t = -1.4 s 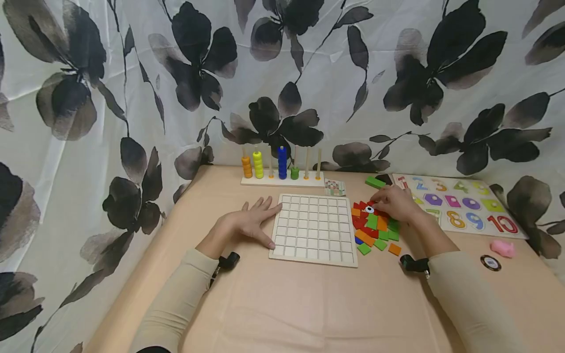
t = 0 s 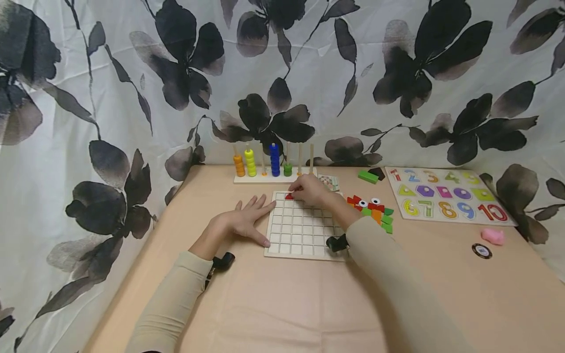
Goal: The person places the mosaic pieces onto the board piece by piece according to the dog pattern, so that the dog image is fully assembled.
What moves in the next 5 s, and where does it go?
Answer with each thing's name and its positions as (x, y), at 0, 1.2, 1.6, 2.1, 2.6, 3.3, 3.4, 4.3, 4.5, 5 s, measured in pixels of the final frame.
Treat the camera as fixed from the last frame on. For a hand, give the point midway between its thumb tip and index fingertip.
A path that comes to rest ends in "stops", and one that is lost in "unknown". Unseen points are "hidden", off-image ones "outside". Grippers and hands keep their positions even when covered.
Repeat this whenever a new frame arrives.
orange square tile: hidden (371, 209) (365, 208) (302, 193) (296, 199) stops
red quarter-circle tile: hidden hidden hidden hidden hidden hidden hidden (372, 209) (354, 201) (305, 198)
right hand: (290, 193) (373, 216) (364, 206) (301, 192) (294, 197) (333, 189) (346, 191) (374, 213) (352, 199) (303, 196)

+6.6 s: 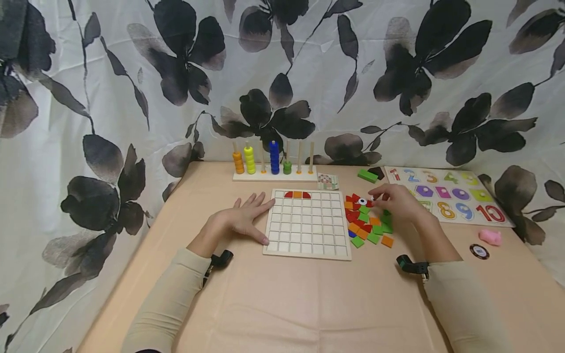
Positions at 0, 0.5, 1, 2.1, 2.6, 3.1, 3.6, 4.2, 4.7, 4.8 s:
red quarter-circle tile: (370, 204) (370, 207) (324, 183) (279, 200) stops
white eye tile: (363, 201) (363, 201) (363, 201) (363, 201) (363, 201) (363, 201) (368, 200) (314, 188) (290, 200) (290, 200)
right hand: (371, 198) (372, 207) (321, 188) (278, 202) (324, 189) (362, 196) (366, 200) (312, 187) (287, 199) (287, 199)

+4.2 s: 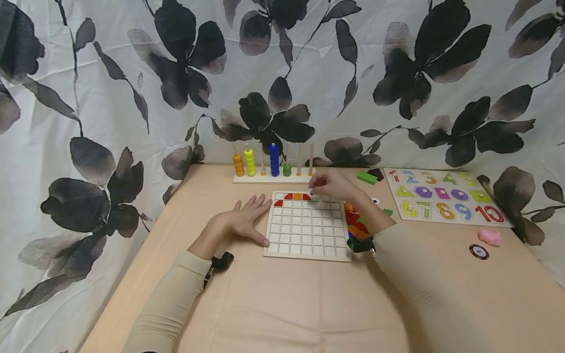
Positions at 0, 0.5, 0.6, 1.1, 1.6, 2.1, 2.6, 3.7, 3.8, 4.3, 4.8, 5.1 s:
white eye tile: (312, 191) (288, 203) stops
red triangle tile: (348, 207) (348, 207) (348, 207) (348, 207) (348, 207) (348, 207) (348, 211) (306, 201) (300, 202) (297, 205) stops
right hand: (310, 190) (285, 202) (285, 202) (288, 201) (349, 191) (356, 206) (345, 213) (305, 200) (299, 201) (295, 206) (299, 201) (335, 190)

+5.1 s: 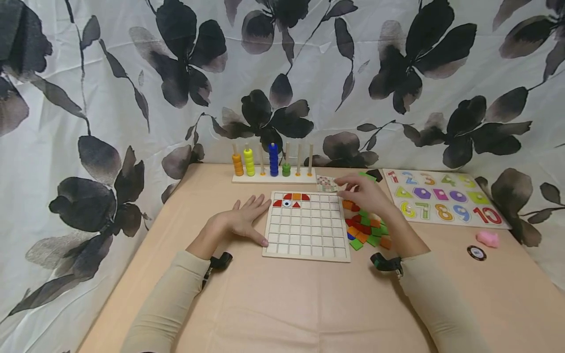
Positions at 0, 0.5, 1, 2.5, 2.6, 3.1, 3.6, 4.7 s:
white eye tile: (374, 202) (374, 202) (362, 194) (305, 204) stops
red quarter-circle tile: (354, 199) (354, 199) (354, 199) (354, 199) (354, 199) (354, 199) (358, 202) (314, 204)
right hand: (335, 188) (371, 199) (362, 190) (304, 200) (310, 196) (354, 194) (359, 203) (313, 203)

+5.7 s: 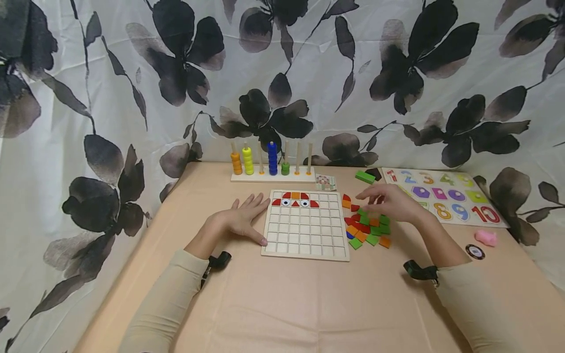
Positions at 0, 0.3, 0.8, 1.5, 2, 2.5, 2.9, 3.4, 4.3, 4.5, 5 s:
green square tile: (384, 221) (384, 221) (385, 220) (363, 192) (289, 205) (275, 209) stops
red quarter-circle tile: (346, 197) (346, 197) (346, 197) (346, 197) (346, 197) (346, 197) (346, 197) (346, 197) (347, 198) (346, 198) (332, 187)
right hand: (359, 205) (383, 219) (383, 219) (363, 191) (288, 202) (273, 207) (272, 210) (296, 195) (345, 197) (344, 197) (330, 188)

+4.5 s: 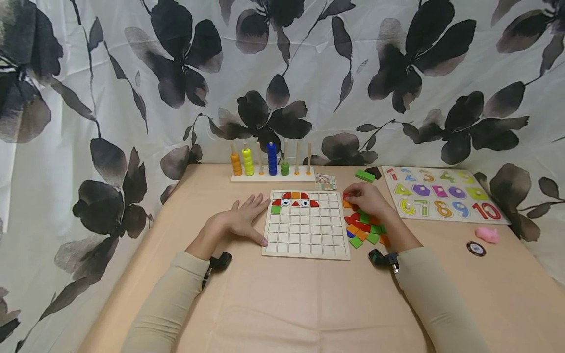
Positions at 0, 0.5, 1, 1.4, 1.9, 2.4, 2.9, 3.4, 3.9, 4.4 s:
red quarter-circle tile: (346, 197) (331, 186) (286, 209) stops
red quarter-circle tile: (355, 207) (355, 207) (355, 207) (355, 207) (355, 207) (355, 207) (355, 208) (340, 191) (305, 208) (304, 210)
right hand: (344, 196) (329, 187) (284, 208) (284, 209) (290, 202) (349, 194) (354, 207) (339, 190) (304, 204) (299, 209)

